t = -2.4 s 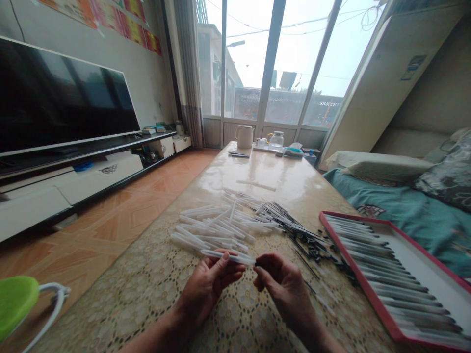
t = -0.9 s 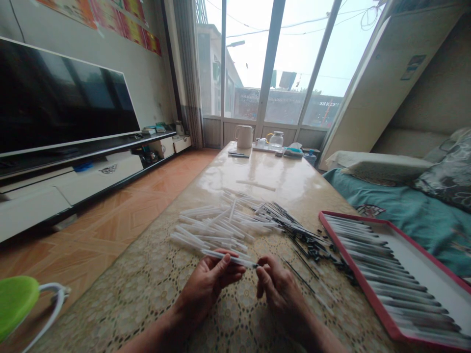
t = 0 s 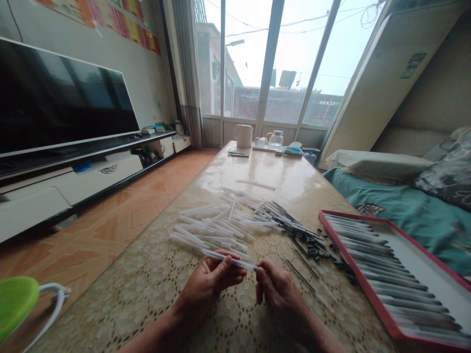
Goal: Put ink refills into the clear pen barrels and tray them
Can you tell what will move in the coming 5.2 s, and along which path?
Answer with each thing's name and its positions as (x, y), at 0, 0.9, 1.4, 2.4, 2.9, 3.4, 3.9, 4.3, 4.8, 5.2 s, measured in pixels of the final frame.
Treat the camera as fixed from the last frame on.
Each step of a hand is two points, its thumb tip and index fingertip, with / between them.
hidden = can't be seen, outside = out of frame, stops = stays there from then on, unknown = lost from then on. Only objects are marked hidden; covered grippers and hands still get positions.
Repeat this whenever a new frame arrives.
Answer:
clear pen barrel: (230, 261) (258, 249) (258, 250) (242, 264) (245, 275) (297, 232) (359, 227) hidden hidden hidden
clear pen barrel: hidden hidden hidden hidden hidden hidden hidden hidden (246, 232) (234, 258)
left hand: (234, 258)/(236, 259) (224, 262)/(235, 251) (229, 267)/(235, 266) (229, 252)/(228, 256) (233, 269)/(233, 272) (226, 253)/(225, 239) (223, 245)/(219, 237) (226, 251)/(225, 251) (235, 263)/(234, 269) (238, 263)/(241, 252)
right hand: (257, 268)/(258, 285) (267, 261)/(264, 269) (269, 261)/(264, 259) (262, 277)/(259, 280) (258, 283)/(261, 303) (312, 246)/(305, 250) (373, 238)/(365, 235) (322, 235)/(317, 234) (258, 238)/(255, 239) (266, 264)/(262, 268)

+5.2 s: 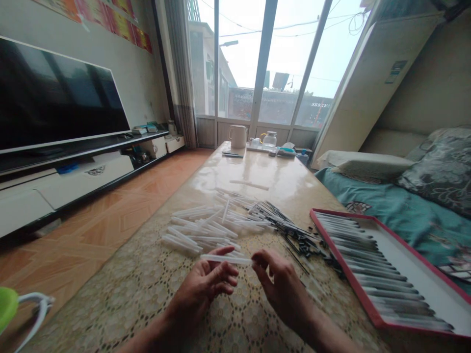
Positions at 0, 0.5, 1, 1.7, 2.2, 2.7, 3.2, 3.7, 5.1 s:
clear pen barrel: (227, 259) (221, 259) (220, 252) (229, 269) (216, 254) (217, 255) (217, 257) (217, 258) (223, 262)
black ink refill: (292, 272) (290, 271) (260, 267) (253, 275) hidden hidden hidden hidden hidden
small black pen tip: hidden hidden hidden hidden hidden (301, 245) (254, 257) (245, 259) (251, 268)
left hand: (231, 263)/(234, 252) (218, 251)/(224, 255) (207, 249)/(211, 248) (228, 265)/(234, 263) (214, 254)/(217, 250) (217, 255)/(219, 253) (220, 256)/(221, 255) (220, 255)/(221, 255) (226, 258)/(228, 259)
right hand: (258, 263)/(255, 268) (301, 276)/(299, 277) (270, 274)/(273, 283) (272, 266)/(261, 267) (304, 249)/(298, 246) (305, 255)/(298, 251) (258, 260)/(255, 260) (243, 263)/(245, 265) (252, 265)/(253, 285)

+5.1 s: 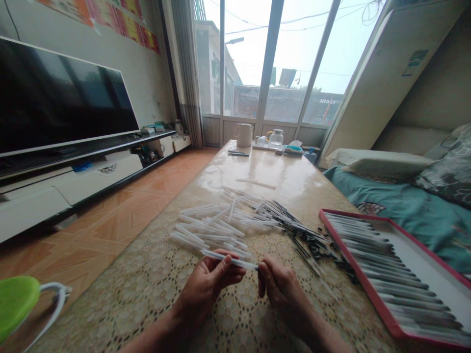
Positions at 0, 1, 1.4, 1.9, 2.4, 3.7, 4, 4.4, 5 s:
clear pen barrel: (230, 261) (256, 243) (253, 249) (242, 257) (240, 266) (361, 228) hidden hidden hidden
small clear pen cap: hidden (221, 272) (217, 246) (220, 248) hidden hidden hidden hidden hidden
left hand: (233, 257)/(236, 258) (222, 274)/(226, 270) (222, 249)/(220, 245) (224, 249)/(223, 245) (231, 258)/(229, 259) (217, 245)/(217, 236) (213, 242)/(211, 233) (207, 243)/(207, 237) (233, 258)/(233, 259)
right hand: (260, 265)/(261, 285) (270, 257)/(265, 259) (271, 263)/(265, 263) (268, 273)/(264, 277) (258, 279)/(259, 286) (372, 238)/(366, 234) (377, 240)/(370, 236) (299, 245)/(296, 247) (264, 254)/(263, 258)

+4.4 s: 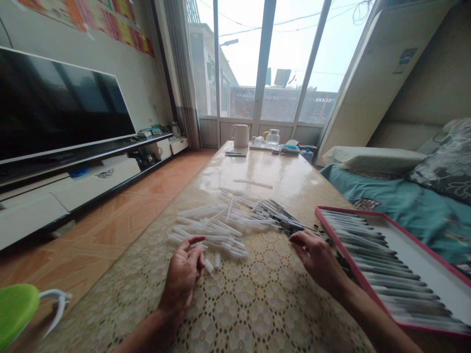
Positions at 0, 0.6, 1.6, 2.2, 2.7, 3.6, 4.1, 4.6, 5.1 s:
clear pen barrel: hidden (243, 249) (225, 256) (221, 252) (228, 260) (221, 254) (226, 256) (225, 256) (227, 259)
black ink refill: hidden hidden (301, 254) (259, 265) (257, 269) hidden hidden hidden hidden
small black pen tip: hidden hidden hidden hidden hidden (265, 250) (254, 260) (253, 260) (254, 265)
left hand: (205, 244)/(205, 238) (230, 257)/(230, 258) (226, 251)/(228, 254) (219, 249)/(219, 250) (230, 258)/(234, 257) (224, 252)/(225, 250) (228, 254)/(228, 251) (229, 254)/(229, 252) (232, 258)/(233, 257)
right hand: (295, 242)/(292, 244) (262, 252)/(260, 256) (306, 257)/(303, 255) (268, 272)/(267, 277) (275, 253)/(269, 261) (266, 249)/(266, 252) (253, 265)/(253, 266) (252, 266)/(252, 266) (256, 261)/(256, 280)

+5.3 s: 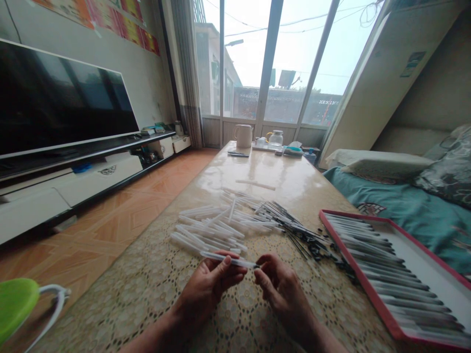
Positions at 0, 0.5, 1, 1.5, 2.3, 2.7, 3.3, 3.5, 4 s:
clear pen barrel: (229, 260) (230, 261) (230, 261) (231, 262) (235, 265) (257, 249) (251, 254) (250, 258) (244, 262)
small clear pen cap: hidden hidden hidden hidden hidden (219, 265) (219, 251) (220, 249) (223, 257)
left hand: (234, 259)/(235, 258) (236, 260)/(236, 260) (235, 260)/(236, 259) (236, 261)/(237, 260) (240, 270)/(239, 263) (218, 268)/(223, 262) (219, 256)/(224, 250) (218, 248)/(224, 245) (225, 251)/(227, 256)
right hand: (257, 268)/(256, 275) (258, 269)/(258, 284) (259, 270)/(257, 281) (259, 270)/(258, 283) (257, 277)/(252, 278) (270, 263)/(266, 267) (273, 266)/(269, 269) (273, 271)/(268, 271) (270, 274)/(267, 278)

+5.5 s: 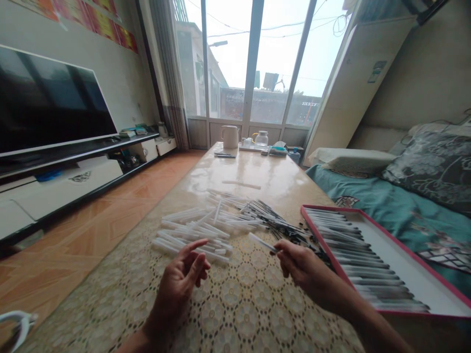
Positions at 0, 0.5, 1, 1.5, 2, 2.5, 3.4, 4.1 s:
clear pen barrel: (266, 244) (345, 240) hidden hidden hidden hidden hidden hidden
left hand: (207, 254)/(208, 240) (202, 247)/(201, 241) (202, 250)/(202, 250) (213, 257)/(211, 261) (216, 260)/(213, 266) (219, 262)/(224, 261) (200, 253)/(201, 251) (212, 261)/(215, 258)
right hand: (278, 255)/(275, 263) (356, 247)/(351, 244) (267, 244)/(263, 247) (240, 250)/(237, 250) (231, 261)/(228, 261) (257, 257)/(256, 262) (262, 266)/(259, 268) (266, 253)/(257, 254)

